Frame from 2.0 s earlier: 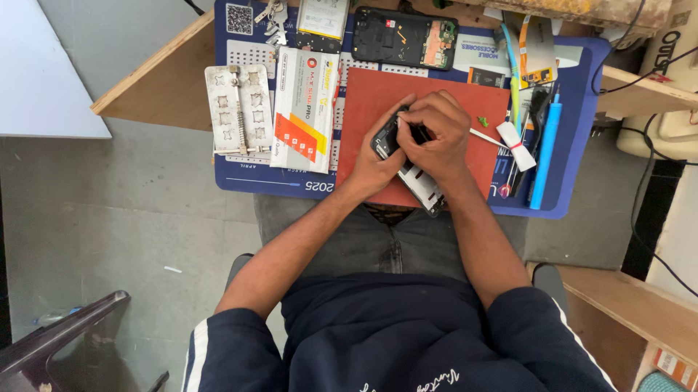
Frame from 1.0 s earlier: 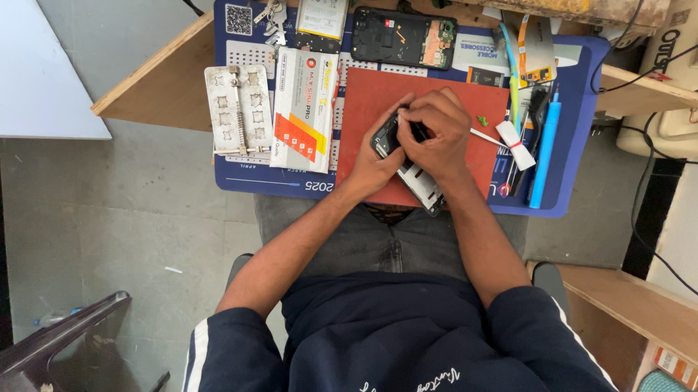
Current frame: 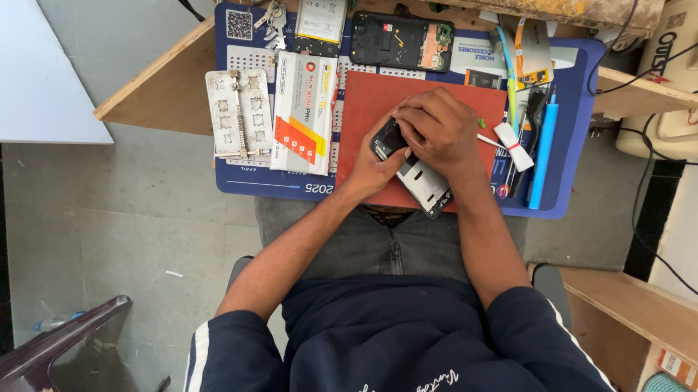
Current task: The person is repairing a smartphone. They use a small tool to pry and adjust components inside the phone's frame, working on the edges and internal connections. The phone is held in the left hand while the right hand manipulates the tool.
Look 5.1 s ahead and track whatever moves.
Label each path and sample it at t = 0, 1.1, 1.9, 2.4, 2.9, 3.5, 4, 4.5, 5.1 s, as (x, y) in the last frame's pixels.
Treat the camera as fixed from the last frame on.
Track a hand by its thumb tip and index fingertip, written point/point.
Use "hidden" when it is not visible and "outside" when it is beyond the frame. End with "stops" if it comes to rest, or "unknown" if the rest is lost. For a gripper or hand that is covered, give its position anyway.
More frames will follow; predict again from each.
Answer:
right hand: (400, 118)/(400, 114) (441, 103)/(443, 107) (402, 117)/(404, 111) stops

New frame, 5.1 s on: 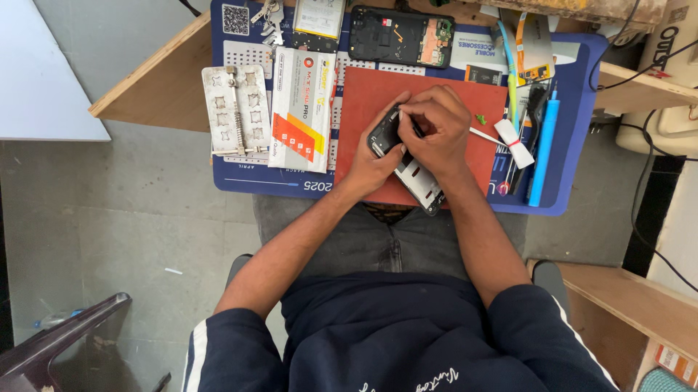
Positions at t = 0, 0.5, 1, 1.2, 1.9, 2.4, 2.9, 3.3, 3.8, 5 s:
right hand: (403, 114)/(406, 106) (403, 112)/(407, 104) (403, 112)/(407, 104) (401, 113)/(406, 108) (403, 114)/(406, 108) (409, 109)/(411, 105) (402, 110)/(399, 101) (408, 109)/(407, 105) (426, 121)/(431, 117) unknown

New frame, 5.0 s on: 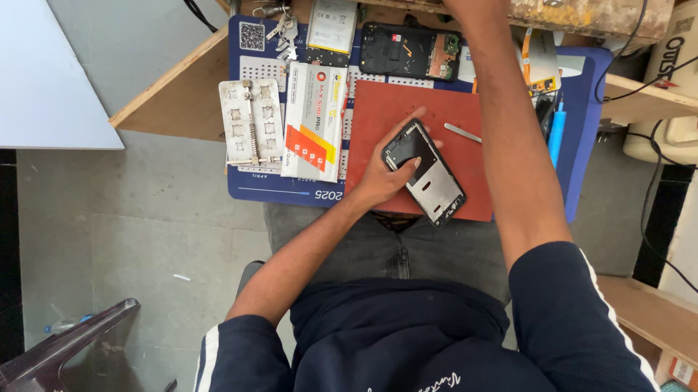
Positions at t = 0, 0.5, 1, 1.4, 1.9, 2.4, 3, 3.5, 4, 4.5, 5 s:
black and silver phone frame: (423, 172) (424, 172) (419, 164) (411, 162) stops
left hand: (421, 160)/(422, 110) (419, 161)/(421, 112) (410, 152)/(412, 105) (408, 138)/(402, 105) (407, 138)/(401, 105) (404, 139)/(403, 103) (407, 145)/(403, 105) stops

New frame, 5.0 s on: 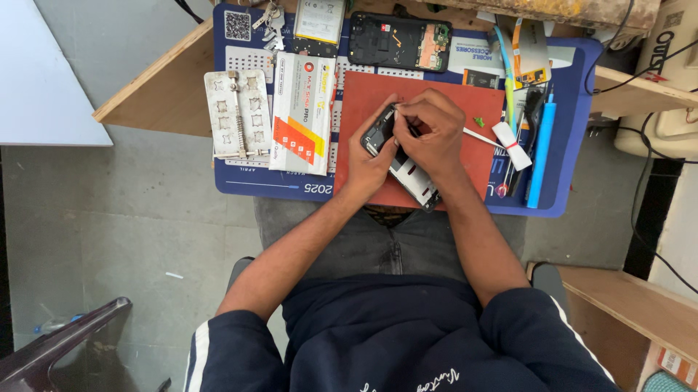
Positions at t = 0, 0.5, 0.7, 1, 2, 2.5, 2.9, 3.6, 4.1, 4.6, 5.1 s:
small metal blade tool: (397, 108) (399, 107) (411, 93) (410, 88) (413, 91) (420, 93) (419, 97) (400, 111) stops
right hand: (399, 111)/(402, 107) (402, 109)/(405, 105) (412, 100)/(411, 83) (400, 108)/(399, 93) (412, 112)/(417, 107) (427, 94)/(427, 91) (421, 97)/(424, 73) (402, 113)/(405, 106) stops

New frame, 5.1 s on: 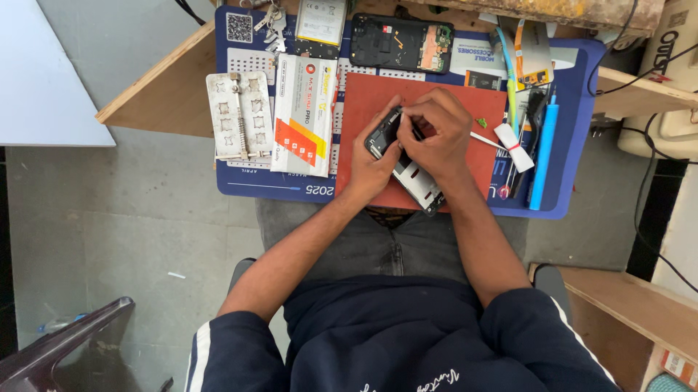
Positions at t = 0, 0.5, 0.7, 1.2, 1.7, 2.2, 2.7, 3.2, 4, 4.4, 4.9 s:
left hand: (398, 143)/(398, 101) (397, 142)/(397, 99) (398, 142)/(397, 99) (399, 142)/(398, 99) (399, 142)/(399, 99) (399, 142)/(399, 100) (398, 144)/(399, 100) (399, 144)/(400, 100) (400, 142)/(395, 100) (391, 134)/(383, 97) (391, 133)/(382, 97)
right hand: (402, 116)/(407, 110) (400, 119)/(403, 112) (400, 118)/(404, 113) (400, 118)/(404, 113) (402, 118)/(404, 112) (402, 118)/(404, 112) (401, 117)/(406, 112) (401, 118)/(404, 111) (406, 115)/(408, 111) (393, 129)/(389, 119) (391, 129)/(385, 118)

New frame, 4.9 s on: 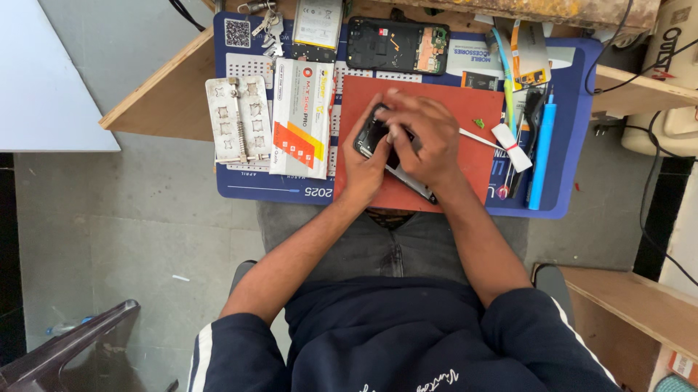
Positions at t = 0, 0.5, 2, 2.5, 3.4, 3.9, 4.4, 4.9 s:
black and silver phone frame: (397, 155) (399, 154) (437, 159) stops
left hand: (390, 135)/(380, 99) (392, 136)/(380, 97) (386, 149)/(383, 150) (381, 159)/(378, 158) (380, 154)/(377, 155) (385, 155)/(378, 149) (386, 151)/(382, 152) (377, 160)/(378, 159)
right hand: (390, 131)/(383, 120) (413, 108)/(409, 103) (421, 139)/(424, 131) (414, 145)/(418, 137) stops

